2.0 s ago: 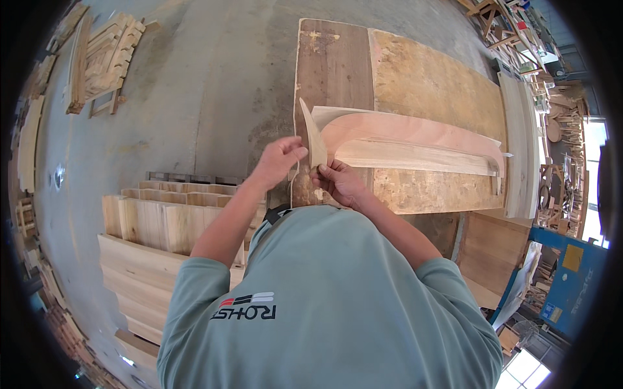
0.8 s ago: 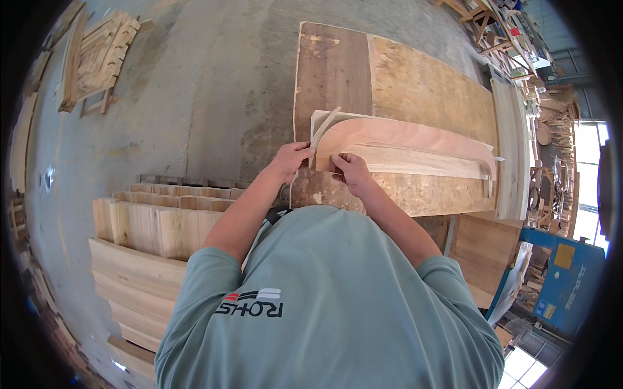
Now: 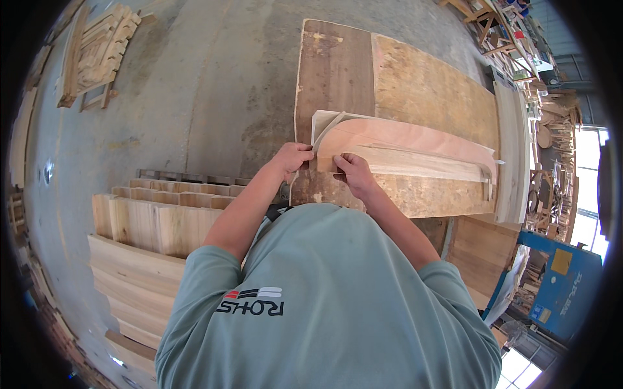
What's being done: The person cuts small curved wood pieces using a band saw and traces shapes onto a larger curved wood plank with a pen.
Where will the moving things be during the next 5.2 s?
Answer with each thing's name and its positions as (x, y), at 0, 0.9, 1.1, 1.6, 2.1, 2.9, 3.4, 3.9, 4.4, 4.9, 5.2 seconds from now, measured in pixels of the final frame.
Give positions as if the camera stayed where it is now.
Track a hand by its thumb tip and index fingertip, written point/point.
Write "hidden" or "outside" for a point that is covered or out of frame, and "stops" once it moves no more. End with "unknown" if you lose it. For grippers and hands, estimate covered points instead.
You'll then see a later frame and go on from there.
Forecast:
small curved tapered wood piece: (323, 132) (325, 128) (325, 127) (300, 124) (305, 164) (428, 246) (462, 250) (474, 254) (475, 287) (475, 309) (480, 301)
long pinkish curved wood template: (409, 134) (412, 133) (410, 134) (457, 147) stops
left hand: (314, 153)/(316, 152) (318, 142)/(320, 142) (317, 142)/(320, 142) (291, 144)/(291, 143) (300, 186)/(304, 176) (428, 260)/(431, 250) (467, 255)/(467, 249) (478, 259)/(477, 251) (481, 292)/(481, 285) (484, 312)/(485, 306) (486, 308)/(486, 302)
right hand: (336, 156)/(334, 160) (336, 153)/(334, 156) (335, 153)/(333, 156) (324, 153)/(322, 154) (337, 184)/(335, 183) (442, 254)/(435, 250) (475, 255)/(470, 253) (488, 261)/(482, 260) (483, 296)/(481, 294) (474, 335)/(473, 332) (472, 331)/(470, 330)

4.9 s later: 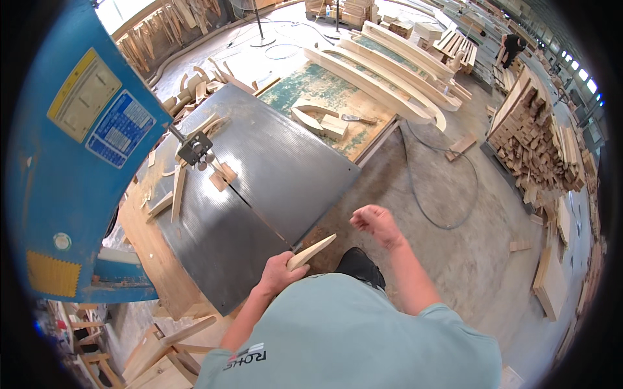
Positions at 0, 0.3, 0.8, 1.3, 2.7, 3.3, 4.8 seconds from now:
small curved tapered wood piece: (310, 253) (291, 263) (322, 248) (305, 277) outside stops
thick curved wood block: (307, 121) (307, 121) (304, 115) hidden outside stops
left hand: (307, 267)/(294, 267) (292, 262)/(285, 271) (325, 254)/(332, 268) (320, 308)/(325, 311) outside outside outside
right hand: (358, 211)/(353, 216) (329, 149)/(330, 150) (307, 128)/(309, 114) (313, 121)/(315, 118) outside outside outside

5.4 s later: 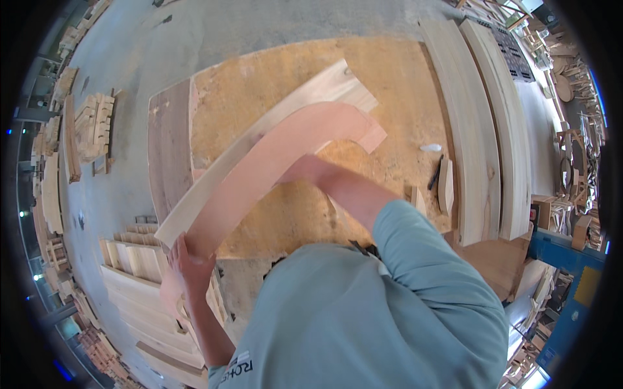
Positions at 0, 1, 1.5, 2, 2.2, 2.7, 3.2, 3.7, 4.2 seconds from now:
small curved tapered wood piece: (344, 208) (344, 208) (344, 208) (397, 197) (413, 203) (393, 202) (364, 208) (359, 194) (355, 187)
long pinkish curved wood template: (251, 175) (250, 164) (248, 171) (264, 204) (276, 205) (279, 165) (293, 148) (270, 157) (270, 157)
long pale wood plank: (248, 146) (267, 114) (293, 99) stops
small wedge-shaped wood offcut: (417, 200) (417, 200) (417, 200) (417, 200) (417, 200) (417, 200) (417, 200) (410, 215) (376, 201)
left hand: (209, 255)/(183, 233) (209, 250)/(181, 229) (199, 249)/(177, 227) (213, 232)/(205, 205) (232, 226)/(228, 199) (247, 192)/(239, 165) (256, 188)/(249, 161) (364, 220)/(360, 216) (373, 202)/(372, 196)
right hand: (264, 169)/(256, 151) (292, 91)/(293, 83) (331, 166)/(332, 158) (388, 177)/(397, 161) (410, 178)/(417, 164) (416, 193)/(411, 176) (393, 207)/(386, 196) (401, 206)/(408, 193) (377, 201)/(382, 191)

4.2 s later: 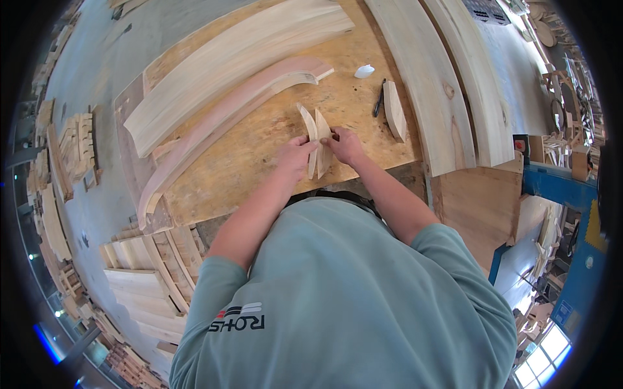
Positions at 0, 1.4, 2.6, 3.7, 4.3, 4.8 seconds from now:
small curved tapered wood piece: (311, 136) (320, 141) (324, 140) stops
small wedge-shaped wood offcut: (323, 142) (325, 161) (330, 149) (330, 150) hidden hidden
left hand: (316, 141)/(316, 137) (323, 153)/(316, 150) (324, 150)/(319, 148) stops
right hand: (322, 141)/(329, 131) (326, 143)/(325, 130) (331, 141)/(327, 132) (332, 141)/(328, 131) (311, 126)/(317, 120) (315, 125)/(320, 121)

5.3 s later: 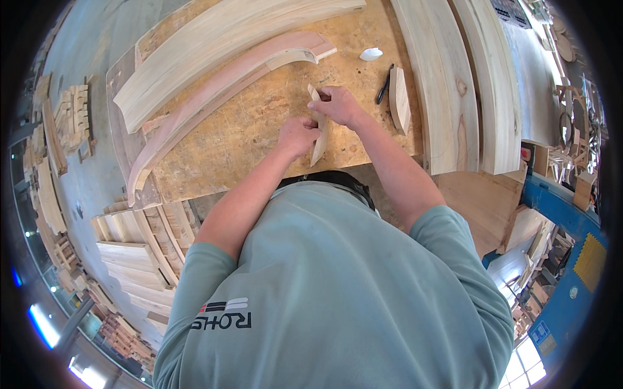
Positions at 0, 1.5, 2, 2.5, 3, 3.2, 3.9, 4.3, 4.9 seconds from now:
black pen: (384, 85) (384, 85) (384, 85) (393, 74) (393, 77) (391, 78) (355, 125) (349, 108) (362, 110)
right hand: (311, 106)/(315, 98) (303, 93)/(300, 91) (357, 83)/(363, 81) (378, 91)/(385, 84) (381, 95)/(384, 90) (367, 94)/(373, 90) (354, 121)/(355, 116) (349, 106)/(348, 107) (358, 110)/(353, 113)

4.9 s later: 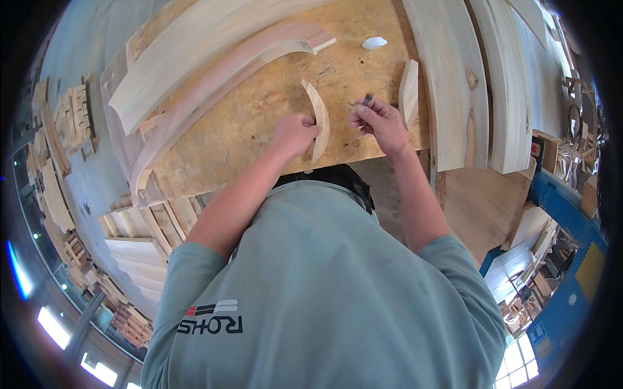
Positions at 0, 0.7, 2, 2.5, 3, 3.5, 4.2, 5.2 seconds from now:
small curved tapered wood piece: (320, 119) (319, 119) (318, 116) (323, 114) (325, 113) (313, 119) (316, 117) (260, 113)
black pen: (364, 105) (344, 87) (337, 167) (332, 177) (347, 180) (363, 116) (359, 96) (359, 96)
left hand: (317, 130)/(312, 126) (316, 131)/(312, 128) (315, 126)/(312, 123) (320, 121)/(315, 119) (322, 119)/(318, 120) (312, 127)/(309, 126) (314, 133)/(308, 132) (273, 136)/(269, 135)
right hand: (360, 105)/(355, 107) (329, 93)/(330, 91) (324, 161)/(326, 152) (326, 165)/(328, 158) (346, 163)/(350, 152) (355, 125)/(353, 106) (374, 122)/(368, 103) (337, 130)/(324, 130)

